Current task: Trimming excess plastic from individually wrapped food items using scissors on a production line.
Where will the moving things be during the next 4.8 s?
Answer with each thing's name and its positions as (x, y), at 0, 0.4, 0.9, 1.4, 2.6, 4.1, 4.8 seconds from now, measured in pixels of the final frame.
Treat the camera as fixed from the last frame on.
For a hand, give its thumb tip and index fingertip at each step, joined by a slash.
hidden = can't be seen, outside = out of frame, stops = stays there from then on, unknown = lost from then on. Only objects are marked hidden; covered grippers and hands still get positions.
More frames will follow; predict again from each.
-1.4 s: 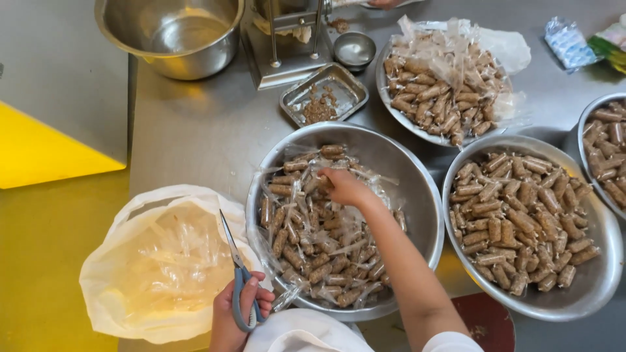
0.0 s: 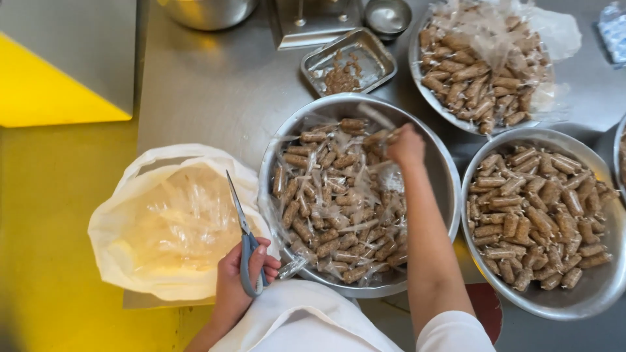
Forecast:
grey-handled scissors: (247, 238) (256, 240) (247, 238) (252, 228) (206, 273) (177, 298) (167, 298)
bunch of plastic-wrapped sausages: (381, 141) (338, 154) (362, 124) (356, 137) (343, 187) (234, 216) (225, 229)
left hand: (263, 247)/(271, 246) (273, 251)/(279, 250) (264, 249)/(271, 246) (268, 240)/(274, 238) (219, 297)/(222, 281) (174, 331)/(177, 326) (166, 329)/(169, 327)
right hand: (393, 147)/(402, 136) (340, 170)/(333, 164) (367, 131)/(376, 122) (364, 153)/(366, 139) (333, 191)/(340, 167) (236, 227)/(233, 203) (230, 224)/(221, 222)

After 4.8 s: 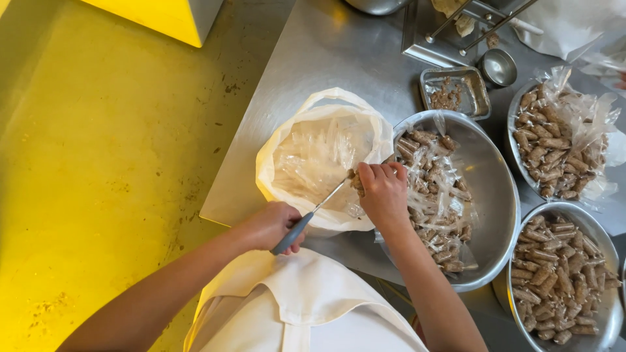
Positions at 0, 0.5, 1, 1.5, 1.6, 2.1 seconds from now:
grey-handled scissors: (310, 215) (306, 220) (296, 217) (350, 234) (350, 232) (342, 217)
bunch of plastic-wrapped sausages: (361, 180) (357, 187) (366, 186) (414, 154) (415, 156) (400, 161)
left hand: (304, 240)/(301, 240) (302, 247)/(290, 240) (296, 239)/(291, 246) (351, 257)/(349, 270) (351, 255)/(349, 267) (347, 234)/(344, 245)
right hand: (366, 178)/(362, 173) (369, 180)/(354, 163) (370, 187)/(355, 164) (416, 146)/(416, 135) (417, 149)/(419, 138) (400, 153)/(402, 143)

